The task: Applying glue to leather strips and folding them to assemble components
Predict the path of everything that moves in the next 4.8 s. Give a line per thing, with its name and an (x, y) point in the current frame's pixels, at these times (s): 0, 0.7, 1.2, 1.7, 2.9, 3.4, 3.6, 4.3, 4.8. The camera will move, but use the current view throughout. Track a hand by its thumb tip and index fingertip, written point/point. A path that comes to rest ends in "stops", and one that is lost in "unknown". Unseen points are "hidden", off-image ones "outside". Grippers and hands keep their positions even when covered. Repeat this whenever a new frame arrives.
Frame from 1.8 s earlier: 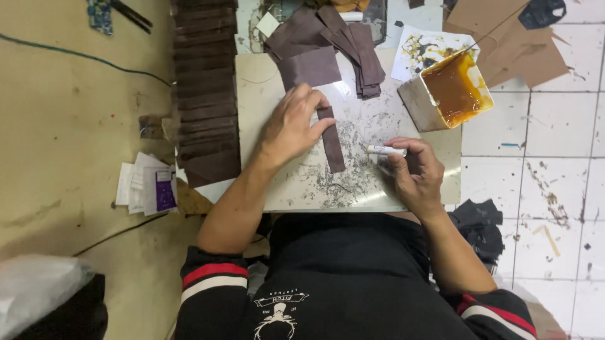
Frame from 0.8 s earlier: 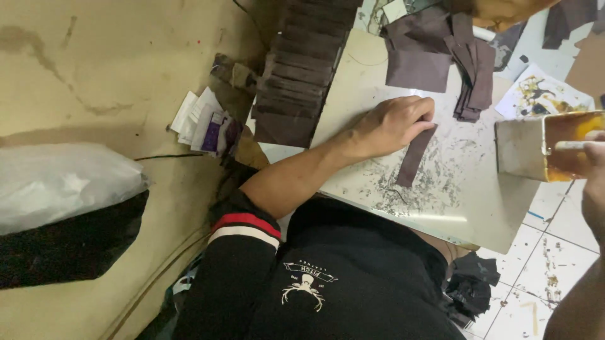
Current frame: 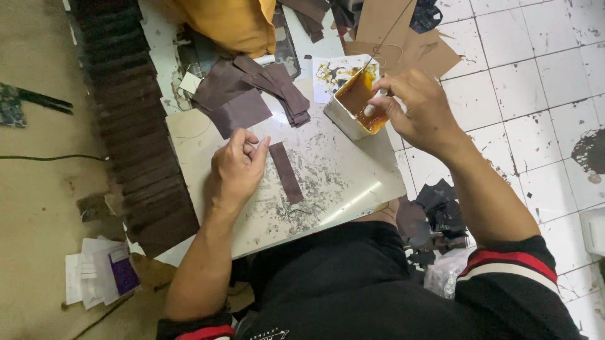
white glue applicator stick: (375, 103) (315, 149) (284, 137) (286, 152) (278, 140) (280, 152) (287, 172) (315, 181) (276, 141)
left hand: (268, 142)/(255, 147) (271, 166)/(267, 153) (270, 168)/(268, 153) (271, 169)/(269, 154) (271, 168)/(265, 151) (267, 164)/(265, 155) (268, 161)/(266, 153) stops
right hand: (375, 98)/(376, 91) (312, 146)/(308, 135) (281, 133)/(280, 127) (281, 148)/(280, 142) (273, 136)/(276, 130) (275, 150)/(275, 143) (279, 171)/(281, 165) (305, 183)/(308, 178) (272, 141)/(270, 134)

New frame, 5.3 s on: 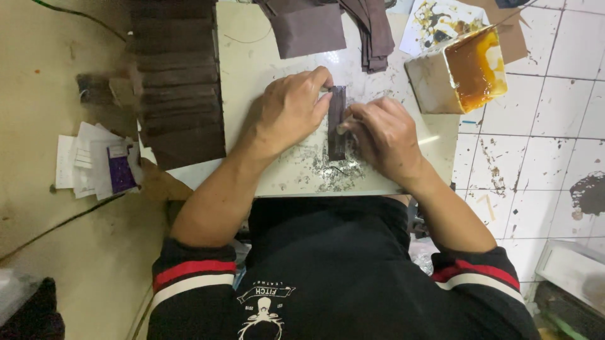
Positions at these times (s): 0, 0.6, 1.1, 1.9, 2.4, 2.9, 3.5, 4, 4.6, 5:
narrow brown leather strip: (337, 123) (338, 121) (351, 168) (334, 154) (334, 154) (334, 154) (334, 154) (334, 154) (333, 150) (333, 149)
wide brown leather rectangle: (310, 31) (310, 31) (310, 31) (310, 31) (373, 82) (353, 205) (338, 167) (336, 164) stops
white glue applicator stick: (349, 124) (396, 144) (412, 121) (407, 108) stops
left hand: (327, 99)/(326, 89) (329, 100)/(329, 91) (356, 170)/(370, 156) (343, 94)/(352, 85) (357, 103)/(360, 100) (344, 204)/(333, 203) (320, 178)/(306, 189) (319, 177)/(304, 192) (320, 177)/(304, 192) (328, 189)/(322, 171)
right hand: (342, 122)/(346, 111) (402, 148)/(407, 138) (421, 143)/(413, 133) (401, 138)/(405, 121) (414, 155)/(419, 151) (364, 200)/(363, 193) (367, 164)/(380, 151) (364, 160)/(379, 150) (364, 157)/(385, 138) (363, 152)/(388, 129)

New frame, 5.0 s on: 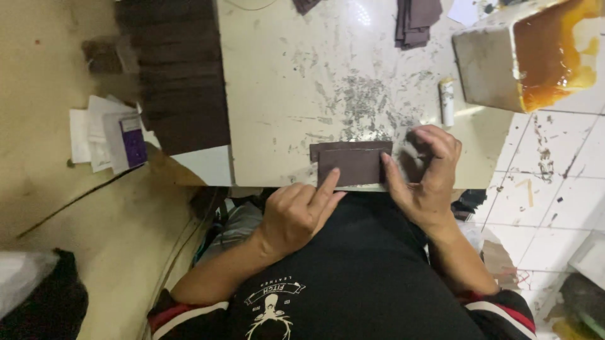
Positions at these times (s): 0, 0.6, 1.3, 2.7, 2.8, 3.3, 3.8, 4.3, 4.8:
narrow brown leather strip: (351, 146) (351, 146) (356, 149) (362, 171) (358, 173) (357, 110) (356, 109) (357, 111) (355, 114)
wide brown leather rectangle: (352, 167) (352, 171) (363, 176) (369, 210) (348, 208) (343, 128) (337, 124) stops
white glue applicator stick: (447, 102) (447, 102) (447, 102) (594, 73) (582, 63) (568, 60) (549, 138) (393, 73) (367, 55)
left hand: (341, 192)/(335, 173) (341, 189)/(328, 160) (354, 189)/(349, 164) (348, 196)/(361, 170) (347, 190)/(364, 165) (354, 90)/(362, 74) (339, 91)/(338, 59) (336, 100)/(341, 64) (336, 101)/(338, 70)
right hand: (384, 154)/(418, 132) (386, 153)/(418, 134) (376, 150)/(415, 122) outside outside (598, 61)/(604, 41) (570, 141)/(563, 120) (402, 73)/(403, 47) (375, 53)/(374, 34)

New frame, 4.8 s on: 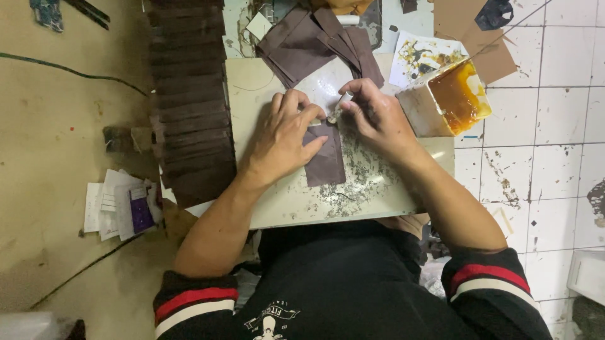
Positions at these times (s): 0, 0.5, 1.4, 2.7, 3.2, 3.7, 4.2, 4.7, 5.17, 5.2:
white glue applicator stick: (339, 108) (345, 134) (369, 131) (366, 126) (342, 119) (346, 130) (343, 122) (347, 175) (376, 161) (382, 154)
right hand: (345, 105)/(342, 93) (345, 131)/(344, 121) (369, 134)/(367, 124) (363, 128)/(363, 119) (345, 118)/(342, 111) (351, 127)/(347, 120) (346, 121)/(343, 112) (349, 176)/(347, 168) (380, 164)/(382, 153) (384, 158)/(387, 147)

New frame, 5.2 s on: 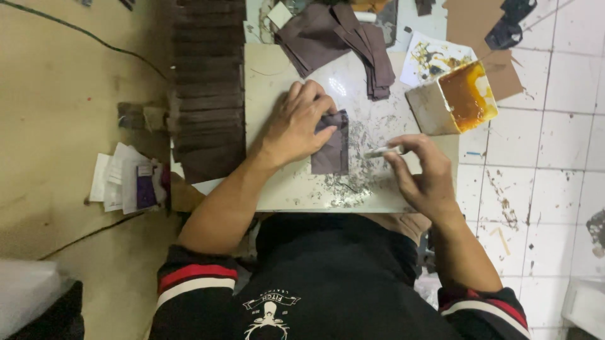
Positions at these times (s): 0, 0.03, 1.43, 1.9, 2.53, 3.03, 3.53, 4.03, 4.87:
narrow brown leather strip: (344, 142) (344, 142) (207, 164) (202, 156) hidden hidden hidden hidden hidden
wide brown leather rectangle: (328, 149) (327, 148) (215, 179) (210, 173) (207, 179) stops
white glue applicator stick: (382, 152) (388, 145) (389, 110) (380, 108) (375, 110) (366, 117) stops
left hand: (330, 133)/(330, 115) (330, 133)/(330, 115) (187, 182)/(180, 183) (183, 175)/(176, 177) (246, 140)/(245, 148) (378, 48)/(368, 66) (380, 42)/(357, 71) (375, 44)/(356, 72) (379, 47)/(362, 73)
right hand: (386, 153)/(389, 142) (391, 147)/(395, 136) (395, 133)/(397, 122) (386, 132)/(390, 119) (382, 137)/(383, 117) (412, 153)/(412, 147) outside outside outside

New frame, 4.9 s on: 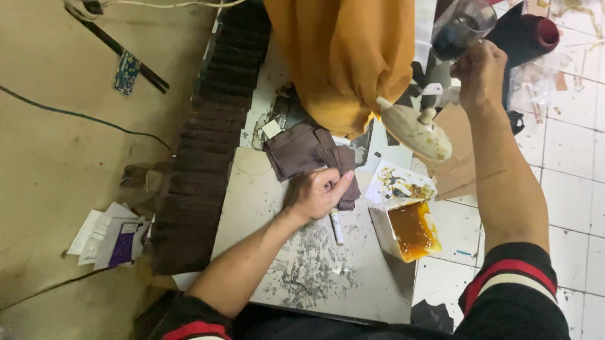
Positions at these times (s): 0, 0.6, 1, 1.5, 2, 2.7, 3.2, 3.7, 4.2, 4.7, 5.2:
glass mug with blue print: (463, 28) (575, 262) outside outside outside outside outside outside outside outside (601, 292)
left hand: (350, 178)/(333, 196) (354, 182)/(337, 199) (355, 187)/(337, 201) (353, 184)/(329, 202) (353, 184)/(329, 201) (354, 185)/(329, 203) stops
right hand: (468, 43)/(477, 60) (596, 311)/outside unknown

